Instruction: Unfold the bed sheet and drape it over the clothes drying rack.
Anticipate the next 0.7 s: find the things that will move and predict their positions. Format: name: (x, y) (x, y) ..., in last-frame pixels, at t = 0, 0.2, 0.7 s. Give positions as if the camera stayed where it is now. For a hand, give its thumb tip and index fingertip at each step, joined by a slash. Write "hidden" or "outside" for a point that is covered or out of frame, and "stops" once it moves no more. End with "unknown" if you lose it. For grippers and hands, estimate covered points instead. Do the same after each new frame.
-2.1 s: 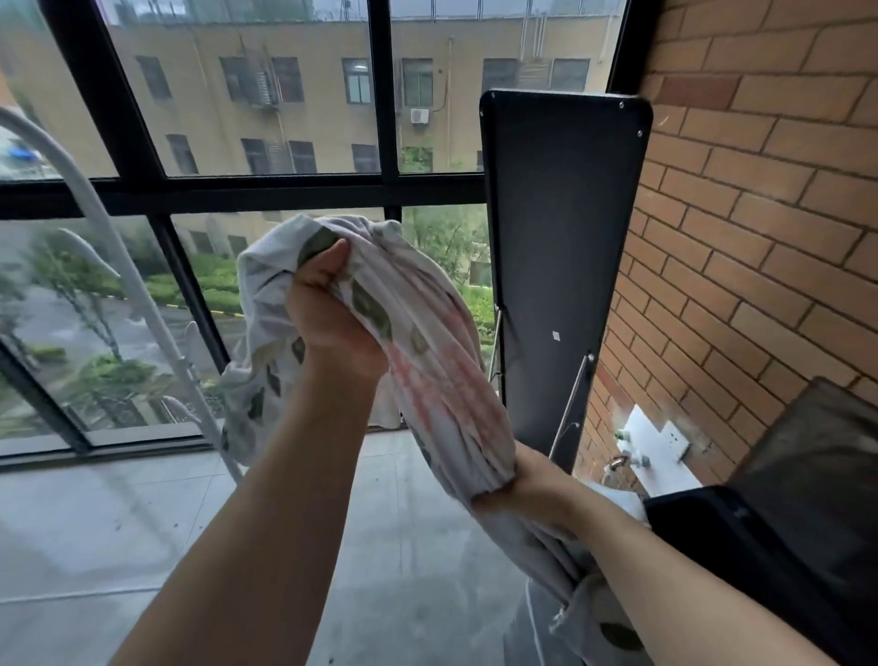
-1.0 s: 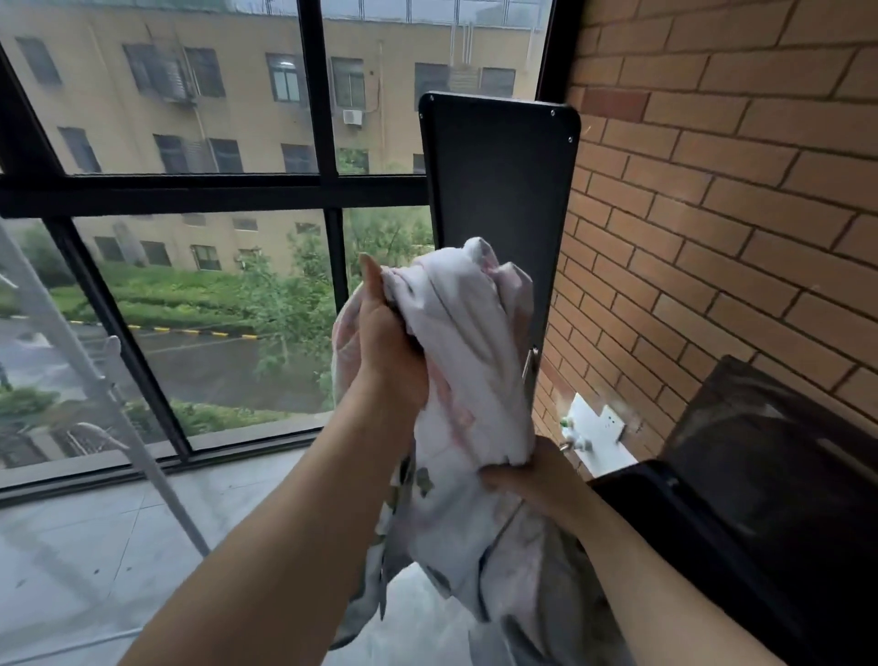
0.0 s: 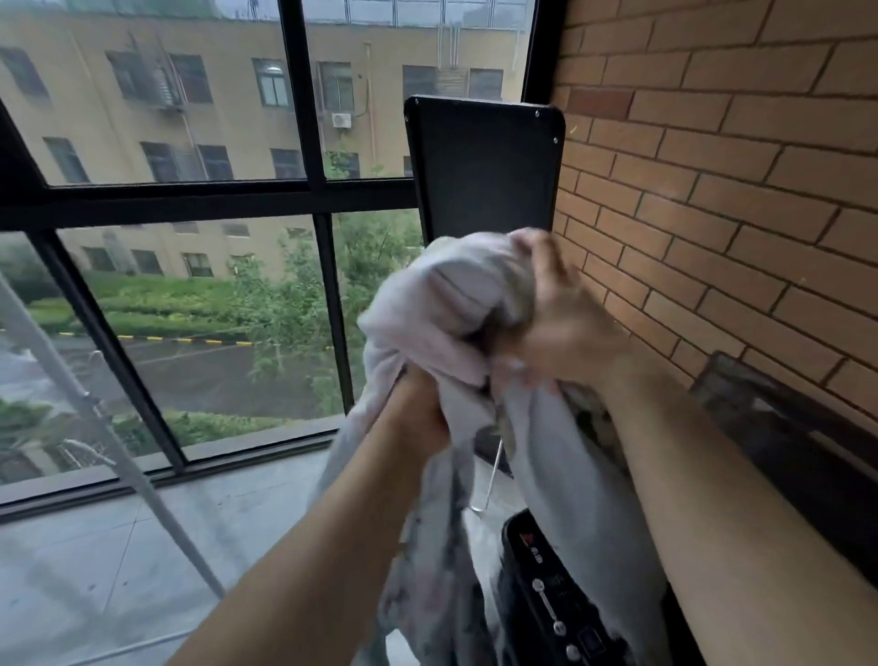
white floral bed sheet: (460, 371) (466, 408) (450, 337)
left hand: (444, 329)/(469, 341) (387, 293)/(433, 283) (340, 289)/(390, 294)
right hand: (492, 334)/(511, 234) (484, 516)/(511, 368) (566, 285)/(573, 278)

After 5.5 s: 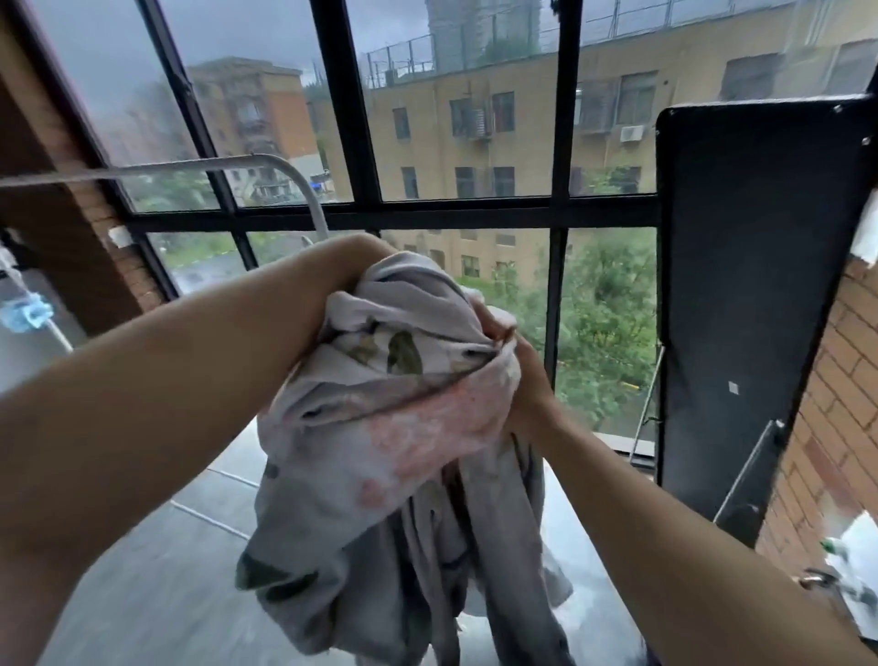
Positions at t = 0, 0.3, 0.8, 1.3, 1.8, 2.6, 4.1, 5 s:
white floral bed sheet: hidden (403, 417) (403, 417) (432, 419) (414, 378) (326, 345) (144, 78) (191, 267)

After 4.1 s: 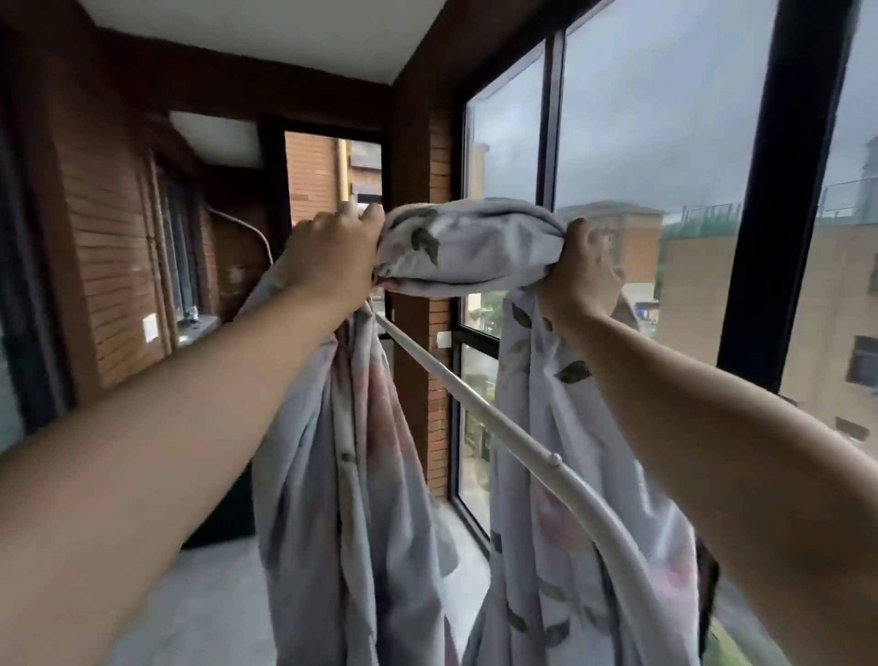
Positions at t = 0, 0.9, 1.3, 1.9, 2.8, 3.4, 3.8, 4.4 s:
white floral bed sheet: (460, 254) (406, 495) (423, 477) (340, 508) (353, 476) (380, 451) (355, 440) (341, 438)
left hand: (356, 249)/(364, 220) (393, 381)/(381, 378) (412, 394)/(389, 371) (248, 402)/(259, 392) (304, 356)/(311, 357) (370, 356)/(372, 356) (374, 350)/(378, 351) (381, 324)/(392, 326)

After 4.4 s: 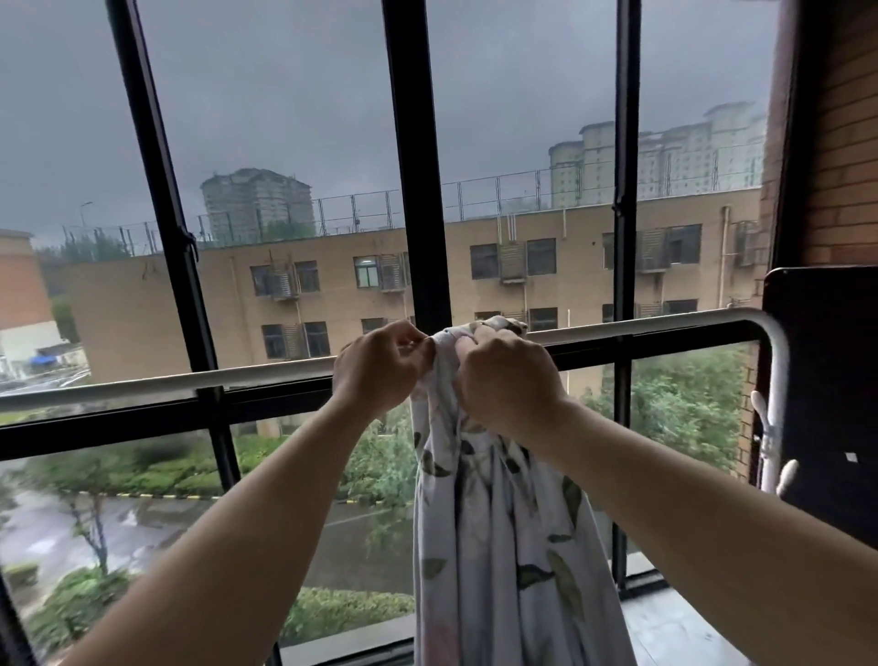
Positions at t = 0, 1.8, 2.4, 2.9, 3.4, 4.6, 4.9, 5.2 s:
white floral bed sheet: (501, 501) (573, 457) (606, 464) (600, 475) (596, 484) (576, 498) (584, 493) (586, 485)
left hand: (430, 337)/(426, 337) (523, 302)/(498, 336) (511, 302)/(474, 340) (476, 302)/(451, 340) (426, 322)/(422, 315) (444, 395)/(461, 395) (500, 392)/(491, 377) (503, 338)/(517, 384)
right hand: (474, 369)/(473, 362) (709, 254)/(702, 263) (774, 265)/(766, 267) (772, 297)/(781, 300) (553, 279)/(550, 285) (469, 313)/(473, 337) (493, 286)/(488, 314) (512, 291)/(502, 309)

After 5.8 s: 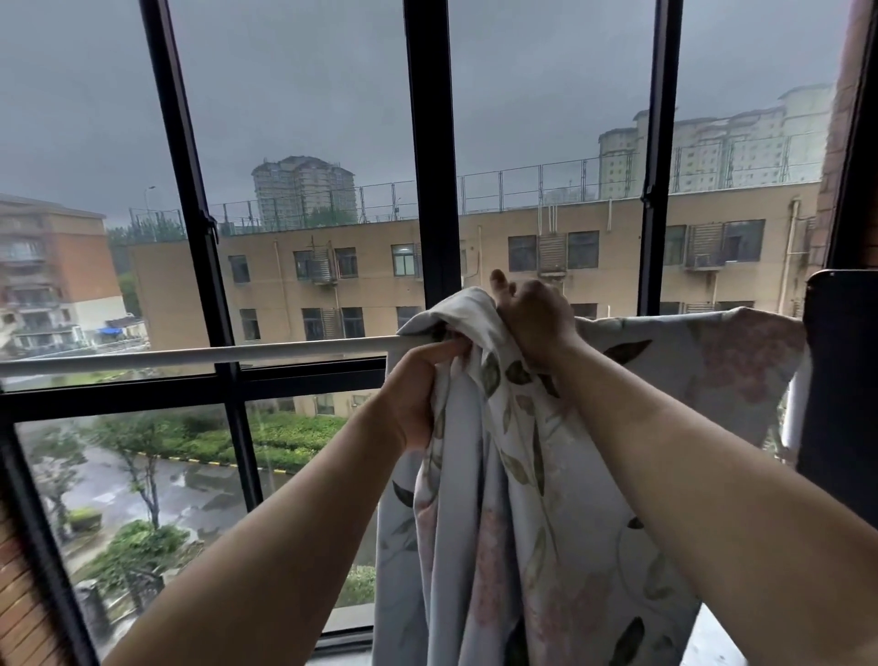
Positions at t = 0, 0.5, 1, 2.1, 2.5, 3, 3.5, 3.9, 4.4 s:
white floral bed sheet: (549, 481) (551, 474) (495, 495) (464, 492) (482, 415) (399, 499) (397, 488) (381, 487) (381, 412)
left hand: (476, 348)/(499, 360) (397, 321)/(419, 311) (347, 310)/(393, 319) (230, 328)/(274, 338) (195, 328)/(251, 347) (178, 327)/(235, 340) (130, 306)/(143, 322) (127, 328)/(134, 326) (147, 343)/(175, 346)
right hand: (496, 266)/(496, 305) (526, 305)/(542, 325) (398, 296)/(407, 325) (411, 317)/(428, 345) (267, 322)/(278, 325) (335, 325)/(349, 347) (353, 320)/(368, 351) (347, 320)/(364, 353) (188, 329)/(223, 359)

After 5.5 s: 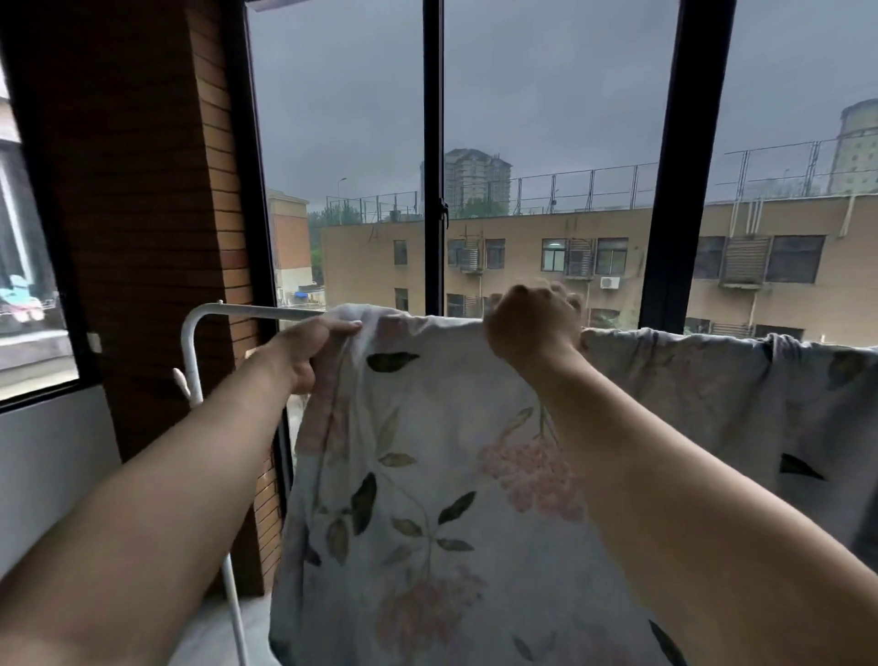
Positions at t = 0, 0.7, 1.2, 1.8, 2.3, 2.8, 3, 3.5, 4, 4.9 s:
white floral bed sheet: (549, 481) (487, 468) (455, 377) (399, 448) (404, 466) (408, 470) (410, 475) (428, 503) (428, 503) (493, 540)
left hand: (365, 331)/(374, 342) (263, 282)/(279, 290) (269, 305)/(286, 313) (189, 263)/(199, 272) (169, 311)/(169, 324) (146, 308)/(159, 314) (141, 328)/(154, 325) (153, 415)/(148, 412) (269, 606)/(279, 593) outside
right hand: (504, 292)/(521, 305) (441, 310)/(446, 330) (315, 294)/(313, 291) (319, 295)/(347, 320) (314, 296)/(336, 320) (322, 295)/(347, 320) (320, 298)/(348, 323) (284, 411)/(319, 392) (360, 650)/(396, 646) outside

